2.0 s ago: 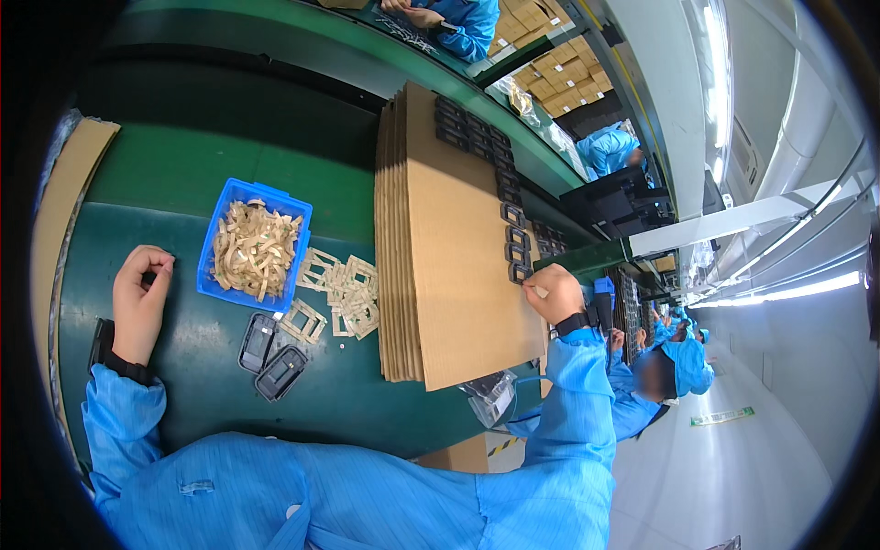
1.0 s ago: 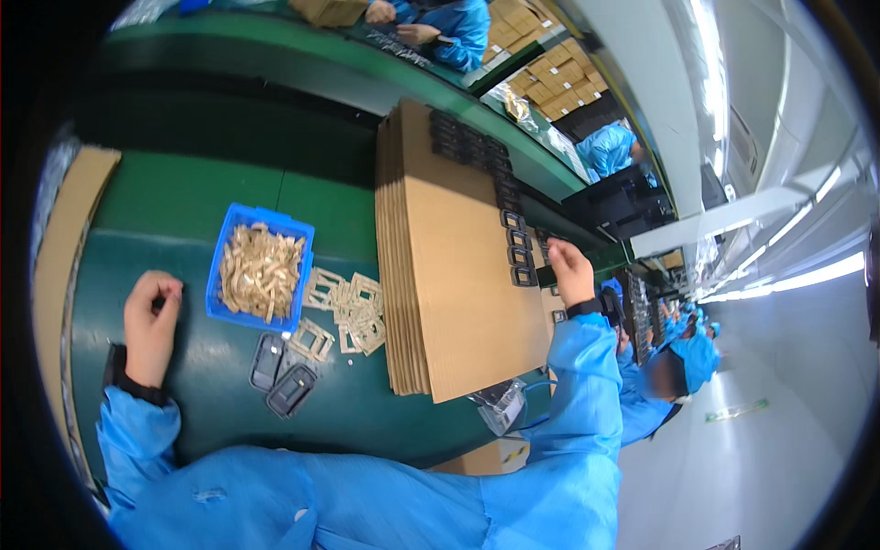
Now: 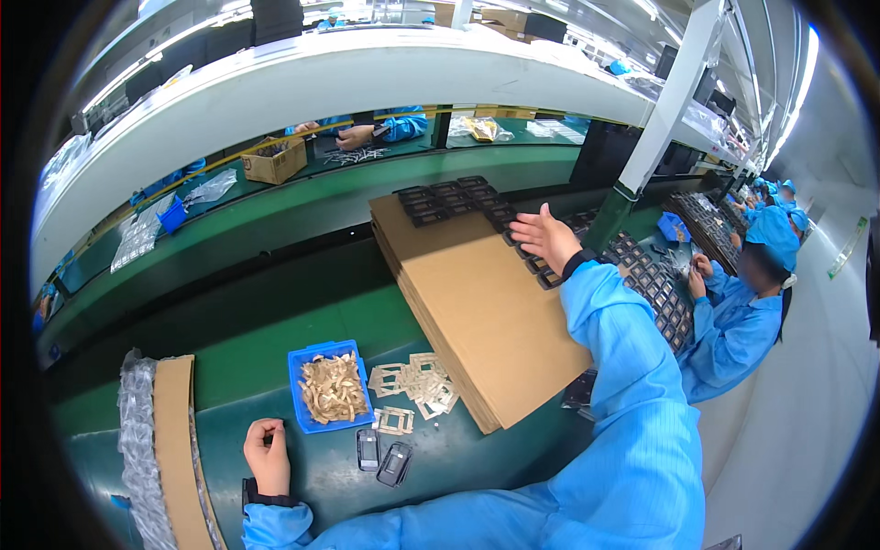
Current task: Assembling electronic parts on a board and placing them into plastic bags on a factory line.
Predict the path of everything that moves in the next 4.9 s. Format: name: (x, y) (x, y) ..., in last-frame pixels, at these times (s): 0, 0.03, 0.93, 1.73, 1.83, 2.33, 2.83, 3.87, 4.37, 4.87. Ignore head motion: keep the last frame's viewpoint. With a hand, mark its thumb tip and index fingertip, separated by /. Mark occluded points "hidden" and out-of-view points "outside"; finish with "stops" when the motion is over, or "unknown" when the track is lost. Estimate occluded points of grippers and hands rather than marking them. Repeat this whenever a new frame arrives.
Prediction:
black plastic frame: (549, 279) (549, 279) (549, 279) (541, 266) (541, 264) (522, 240) (521, 241) (548, 251) (542, 243) (543, 259)
left hand: (276, 428)/(278, 428) (276, 428)/(278, 428) (277, 429)/(279, 428) (277, 428)/(278, 428) (278, 428)/(279, 428) (278, 430)/(280, 429) (279, 430)/(280, 431) (290, 426)/(290, 422) (290, 420)/(289, 418) (295, 421)/(295, 417)
right hand: (539, 205)/(521, 219) (540, 202)/(517, 219) (541, 203)/(533, 202) (532, 275)/(550, 244) (530, 274)/(548, 244) (512, 253)/(536, 227) (511, 252)/(534, 225) (546, 262)/(554, 239) (543, 252)/(548, 232) unknown

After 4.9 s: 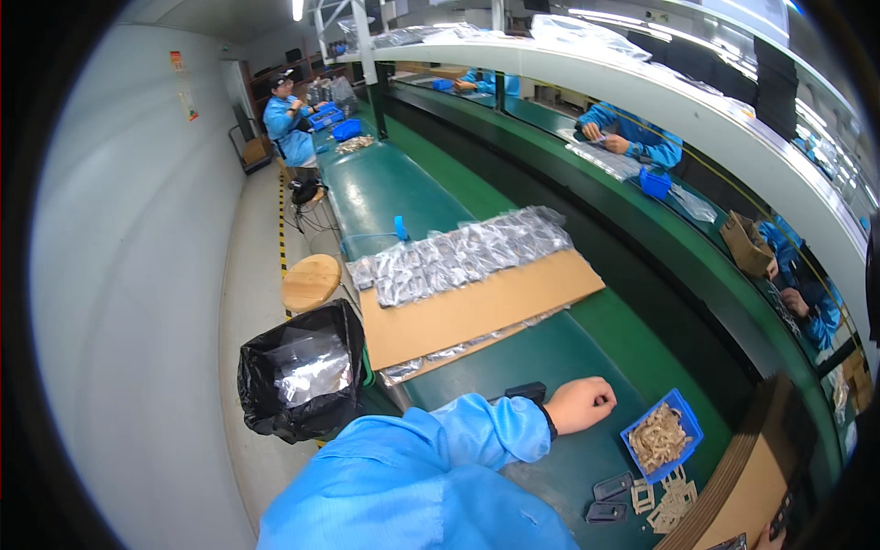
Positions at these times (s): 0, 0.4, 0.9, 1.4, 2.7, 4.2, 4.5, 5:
dark plastic shell with window: (613, 485) (613, 485) (613, 485) (613, 485) (595, 499) (604, 512) (596, 507) (581, 516)
dark plastic shell with window: (605, 513) (605, 513) (601, 507) (602, 522) (581, 510) (599, 495) (594, 500) (582, 515)
left hand: (610, 406)/(610, 403) (601, 391)/(603, 390) (604, 397)/(605, 396) (606, 402)/(607, 400) (607, 406)/(608, 405) (604, 403)/(605, 402) (604, 404)/(605, 404) (597, 393)/(598, 393)

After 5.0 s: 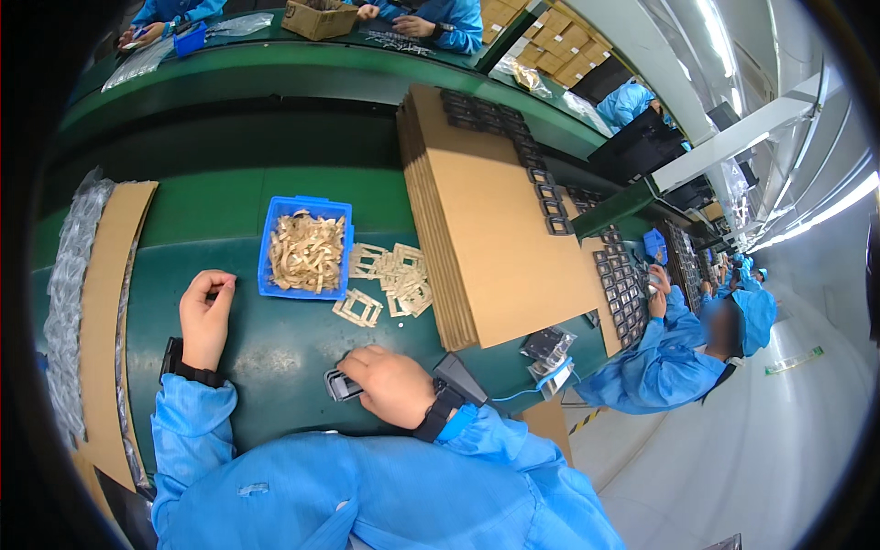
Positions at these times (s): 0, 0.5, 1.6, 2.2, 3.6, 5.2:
dark plastic shell with window: (345, 385) (582, 263) (571, 271) (582, 279) hidden (574, 282)
dark plastic shell with window: (341, 386) (576, 263) (563, 243) stops
right hand: (370, 393)/(346, 365) (587, 279)/(584, 250) (583, 287)/(583, 262) (595, 292)/(597, 288) (536, 290)/(548, 250) (553, 295)/(582, 265)

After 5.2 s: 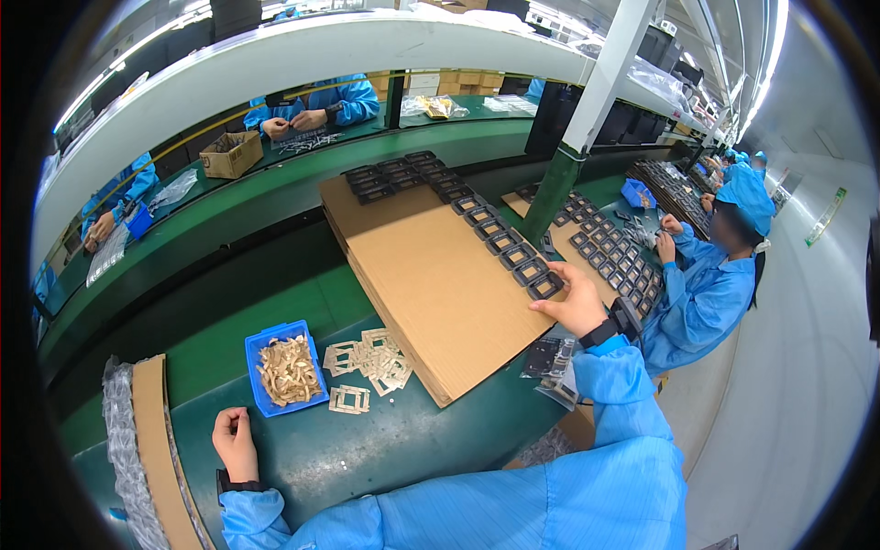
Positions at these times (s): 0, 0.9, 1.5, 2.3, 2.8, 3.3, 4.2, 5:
dark plastic shell with window: (546, 286) (462, 391) hidden hidden hidden hidden hidden hidden
clear plastic parts bag: hidden hidden hidden hidden (177, 543) (208, 527) (261, 504) (224, 494)
clear plastic parts bag: hidden hidden hidden hidden (163, 504) (178, 501) (265, 447) hidden
left hand: (241, 413)/(243, 414) (247, 395)/(243, 389) (271, 408)/(254, 394) (216, 468)/(169, 445) (201, 521)/(179, 509) (199, 513)/(178, 496) (249, 463)/(246, 465) (245, 466)/(242, 463)
right hand: (534, 307)/(550, 264) outside (373, 470)/(369, 455) (311, 469)/(308, 472) (300, 459)/(298, 460) (308, 461)/(304, 463) (315, 461)/(309, 456) (294, 458)/(270, 420)

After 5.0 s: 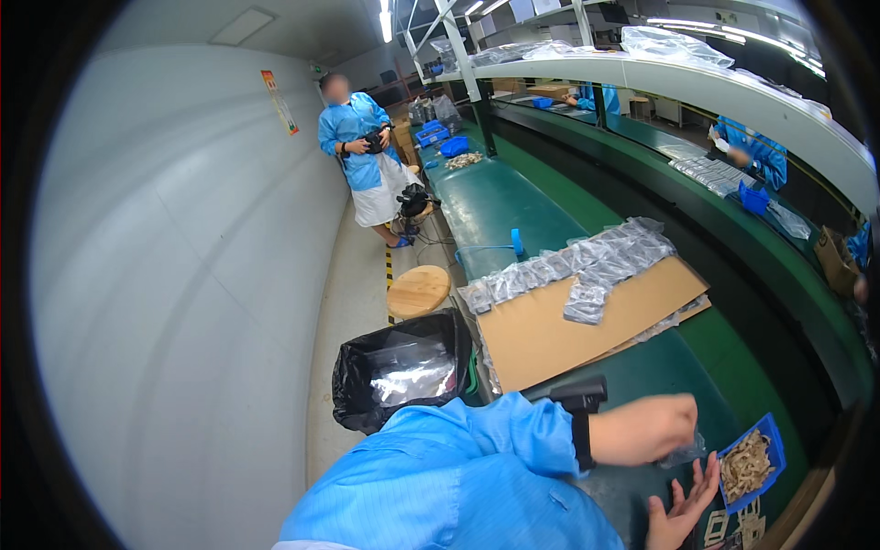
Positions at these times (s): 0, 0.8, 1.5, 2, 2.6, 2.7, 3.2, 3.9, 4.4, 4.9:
clear plastic parts bag: (681, 448) (681, 499) (678, 491) (678, 496) (676, 493) (675, 494) (673, 504) (682, 496) (676, 502) (662, 499)
clear plastic parts bag: (586, 304) (597, 279) (589, 341) (603, 364) (609, 416) (609, 416) (609, 416) (647, 414) (656, 401) (669, 393)
clear plastic parts bag: (598, 272) (615, 261) (618, 315) (634, 326) (657, 362) (657, 362) (671, 350) stops
left hand: (677, 446)/(681, 443) (622, 299)/(617, 278) (586, 301)/(571, 278) (624, 322)/(612, 321) (663, 354)/(658, 358) (662, 351)/(657, 355) (651, 510)/(661, 507) (655, 392)/(647, 386) (670, 368)/(672, 365) (678, 359)/(686, 354)
right hand: (674, 485)/(711, 458) (670, 488)/(661, 486) (659, 486)/(653, 489) (665, 485)/(657, 490) (655, 488)/(652, 489) (655, 488)/(652, 490) (638, 498)/(659, 479) (657, 486)/(657, 491) (658, 485)/(658, 488) (635, 495)/(648, 483)

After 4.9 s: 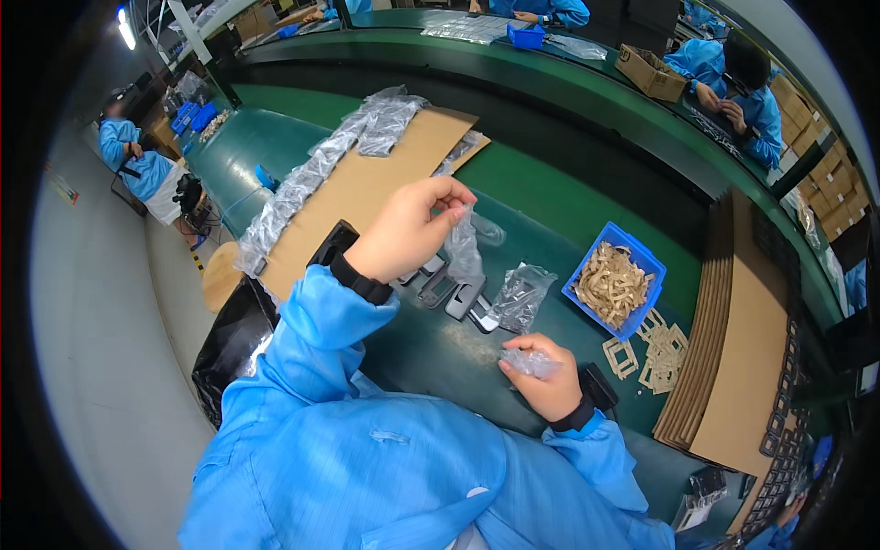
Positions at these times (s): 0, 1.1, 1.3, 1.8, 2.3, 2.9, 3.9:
clear plastic parts bag: (529, 363) (556, 348) (553, 342) (559, 348) (548, 349) (536, 351) (543, 342)
clear plastic parts bag: (521, 297) (521, 311) (536, 301) (558, 348) (548, 343) (536, 344) (541, 336)
clear plastic parts bag: (386, 126) (386, 126) (386, 126) (386, 126) (397, 116) (395, 110) (387, 173)
left hand: (458, 210)/(467, 201) (527, 294)/(527, 286) (540, 301)/(534, 294) (448, 160)/(452, 144) (400, 126)/(405, 108) (411, 138)/(406, 120) (375, 160)/(367, 163)
right hand: (503, 367)/(509, 348) (547, 348)/(543, 332) (543, 343)/(544, 317) (539, 348)/(543, 332) (526, 358)/(531, 345) (519, 363)/(525, 349) (525, 355)/(529, 342)

